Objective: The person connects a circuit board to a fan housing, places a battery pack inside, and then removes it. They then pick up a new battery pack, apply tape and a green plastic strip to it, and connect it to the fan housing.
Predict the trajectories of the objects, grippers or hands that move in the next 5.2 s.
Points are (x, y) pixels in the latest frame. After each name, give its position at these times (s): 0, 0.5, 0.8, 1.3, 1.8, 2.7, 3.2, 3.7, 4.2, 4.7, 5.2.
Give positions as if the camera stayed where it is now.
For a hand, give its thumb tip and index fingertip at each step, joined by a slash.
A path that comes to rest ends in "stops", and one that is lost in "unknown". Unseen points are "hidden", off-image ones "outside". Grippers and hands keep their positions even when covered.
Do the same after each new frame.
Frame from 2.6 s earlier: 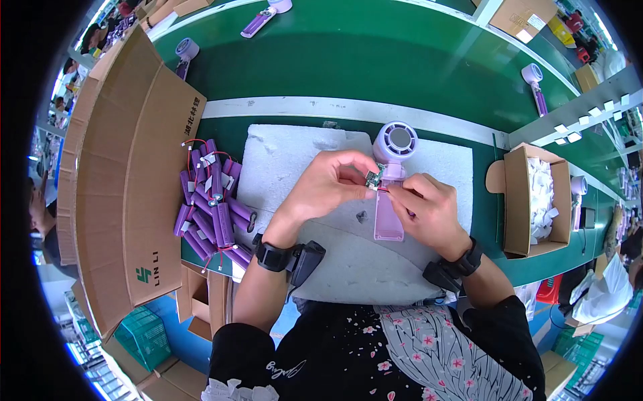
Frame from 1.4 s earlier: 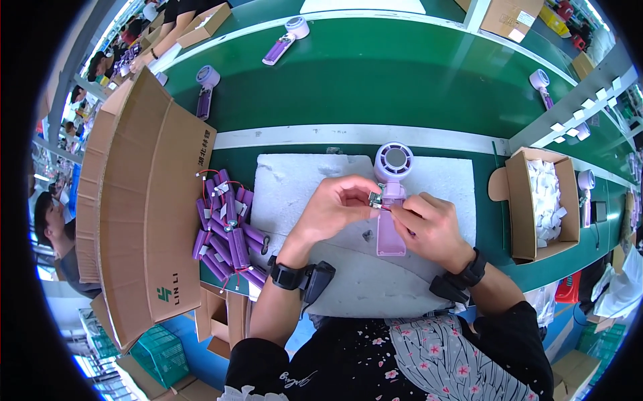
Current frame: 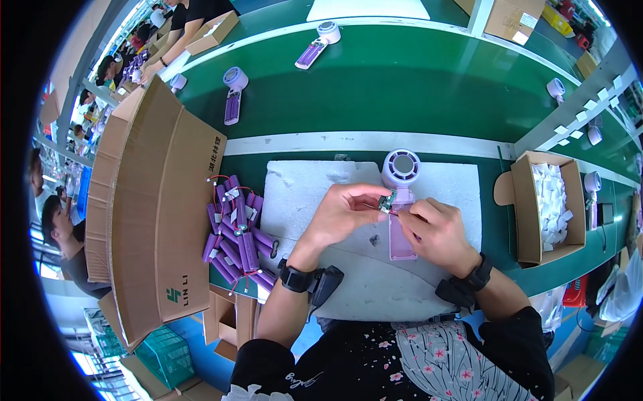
small green circuit board: (387, 203) (387, 204) (393, 205) (384, 204) (380, 207) (408, 210) (414, 216) (414, 218) (413, 214) (413, 215) (416, 210)
purple battery pack: hidden (416, 233) (423, 221) (401, 217) (395, 217) (430, 221) (437, 224) stops
left hand: (383, 219)/(390, 195) (385, 220)/(392, 197) (385, 217)/(399, 193) (365, 214)/(376, 198) (359, 215)/(366, 201) (398, 223)/(406, 197) (405, 226)/(417, 196) (407, 226)/(421, 197) (410, 227)/(423, 196) (414, 231)/(423, 195) (411, 219)/(420, 197)
right hand: (405, 222)/(404, 217) (404, 220)/(403, 216) (405, 218)/(405, 209) (384, 213)/(388, 194) (379, 214)/(380, 196) (411, 217)/(413, 206) (421, 219)/(418, 212) (423, 221)/(420, 210) stops

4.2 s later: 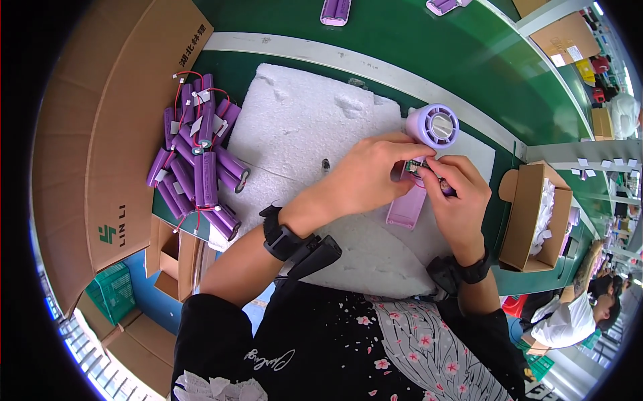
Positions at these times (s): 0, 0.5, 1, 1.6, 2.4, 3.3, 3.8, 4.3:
lilac handheld fan housing: (420, 163) (420, 163) (421, 163) (416, 161) (408, 159) (402, 151) stops
small green circuit board: (415, 166) (416, 167) (420, 163) (415, 169) (406, 166) (402, 157) (404, 159) (399, 159)
purple battery pack: (446, 186) (446, 189) (445, 189) (447, 199) (434, 173) stops
left hand: (408, 179)/(433, 151) (411, 185)/(434, 149) (412, 171)/(429, 151) (403, 173)/(425, 164) (395, 172)/(418, 162) (387, 165)/(410, 150) stops
right hand: (424, 172)/(431, 159) (426, 172)/(431, 160) (424, 172)/(429, 163) (432, 207)/(439, 172) (442, 185)/(445, 181) (441, 178)/(443, 176) (447, 181)/(448, 179) (495, 172)/(501, 164)

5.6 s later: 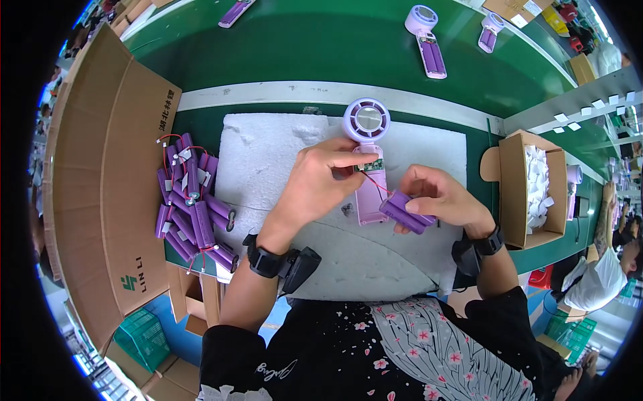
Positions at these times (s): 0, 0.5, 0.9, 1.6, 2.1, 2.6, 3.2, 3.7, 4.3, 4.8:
lilac handheld fan housing: (369, 159) (370, 159) (371, 158) (371, 159) (373, 158) (374, 158) (374, 159) (387, 108) (445, 37) (445, 37)
small green circuit board: (371, 165) (372, 166) (380, 165) (383, 165) (386, 163) (385, 162) (381, 160) (386, 111) (423, 19) (423, 19)
purple battery pack: (407, 212) (409, 209) (387, 212) (377, 199) (379, 196) (377, 194) (375, 195) (382, 138) (438, 48) (438, 48)
lilac handheld fan housing: (573, 188) (573, 188) (573, 188) (573, 188) (573, 188) (573, 188) (573, 188) (573, 188) (573, 188) (581, 199)
left hand: (357, 176)/(374, 156) (366, 178)/(377, 156) (366, 174)/(380, 155) (369, 171)/(382, 153) (367, 167)/(382, 153) (374, 178)/(386, 152) (372, 189)/(382, 151) (357, 171)/(359, 126) (318, 152)/(322, 133) (316, 161)/(321, 143)
right hand: (408, 215)/(388, 182) (420, 248)/(388, 182) (396, 243)/(383, 188) (386, 227)/(383, 190) (387, 219)/(405, 203) (386, 219)/(401, 201) (382, 221)/(378, 173) (381, 159)/(392, 120) (568, 192)/(577, 191) (576, 211)/(568, 215)

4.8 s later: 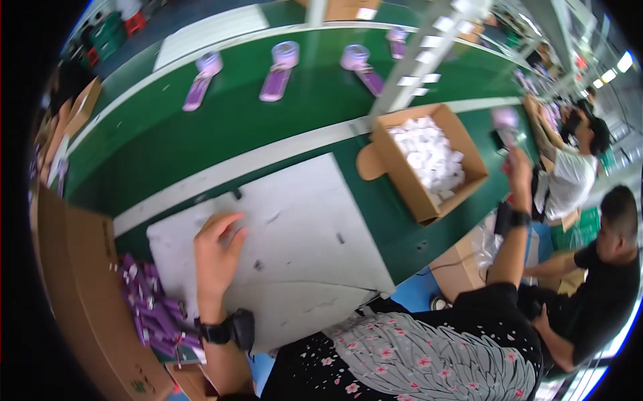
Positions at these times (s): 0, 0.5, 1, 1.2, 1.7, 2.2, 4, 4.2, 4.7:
lilac handheld fan housing: (507, 135) (288, 221) (325, 258) (311, 227) (304, 227) (297, 217) stops
small green circuit board: hidden (306, 223) (318, 208) (322, 203) (314, 209) (294, 224) (294, 230) stops
purple battery pack: (144, 287) (144, 287) (144, 287) (144, 287) (140, 293) (329, 233) (323, 233) stops
white tape backing paper: hidden hidden (158, 286) (158, 286) (144, 289) hidden hidden hidden hidden
left hand: (243, 231)/(240, 215) (319, 229)/(308, 206) (319, 216)/(309, 195) (328, 211)/(326, 202) (323, 214)/(317, 203) (302, 231)/(298, 218) (298, 239)/(296, 231) (294, 237)/(295, 232) (293, 240)/(294, 230)
right hand: (516, 148)/(511, 155) (340, 237)/(346, 228) (210, 273)/(193, 256) (177, 240)/(166, 229) (180, 209)/(183, 207) (321, 196)/(323, 198) (310, 233)/(305, 227) (309, 236)/(304, 230) (307, 233)/(302, 225)

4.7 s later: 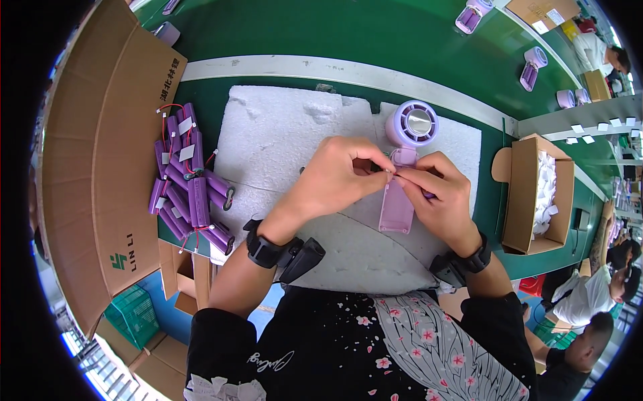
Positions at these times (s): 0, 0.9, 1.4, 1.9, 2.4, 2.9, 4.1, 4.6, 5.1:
lilac handheld fan housing: (404, 160) (404, 160) (404, 160) (405, 159) (408, 160) (406, 160) (409, 162) (409, 160) (396, 148)
small green circuit board: (390, 169) (388, 166) (387, 156) (402, 161) (408, 160) (406, 160) (405, 167) (405, 168) (394, 155)
purple battery pack: (429, 192) (435, 188) (431, 191) (427, 183) (430, 180) (430, 178) (439, 184) (441, 177) (436, 186)
left hand: (384, 180)/(389, 170) (381, 185)/(387, 164) (385, 179)/(389, 153) (380, 173)/(404, 151) (382, 169)/(398, 153) (386, 171)/(399, 152) (396, 179)/(401, 156) (394, 164)/(412, 158) (381, 165)/(406, 150)
right hand: (401, 180)/(402, 170) (404, 179)/(407, 171) (402, 180)/(403, 171) (402, 172)/(411, 150) (403, 171)/(413, 147) (404, 168)/(412, 146) (414, 172)/(418, 161) (414, 170)/(422, 152) (429, 188)/(426, 154)

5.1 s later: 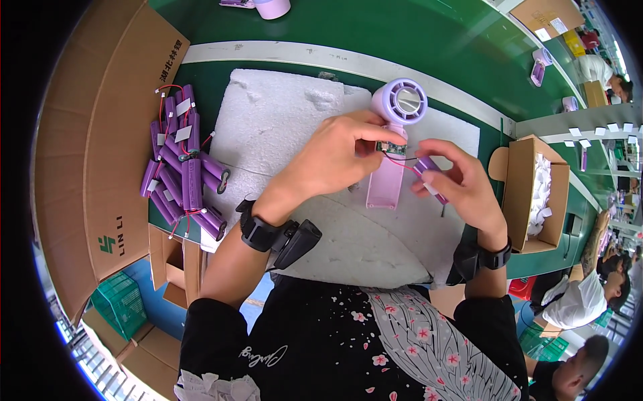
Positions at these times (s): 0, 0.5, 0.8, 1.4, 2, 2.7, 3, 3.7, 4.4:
purple battery pack: (432, 180) (422, 172) (422, 171) (421, 171) (425, 165) (420, 198) (424, 197) (389, 194) (391, 183)
white tape backing paper: (431, 187) (430, 165) (429, 164) (427, 169) (497, 109) (479, 56) stops
right hand: (425, 182)/(423, 149) (431, 181)/(437, 170) (434, 179)/(434, 171) (435, 180)/(437, 172) (480, 145)/(486, 131) (426, 210)/(404, 142) (429, 237)/(402, 151) (390, 223)/(386, 170) (397, 213)/(401, 180)

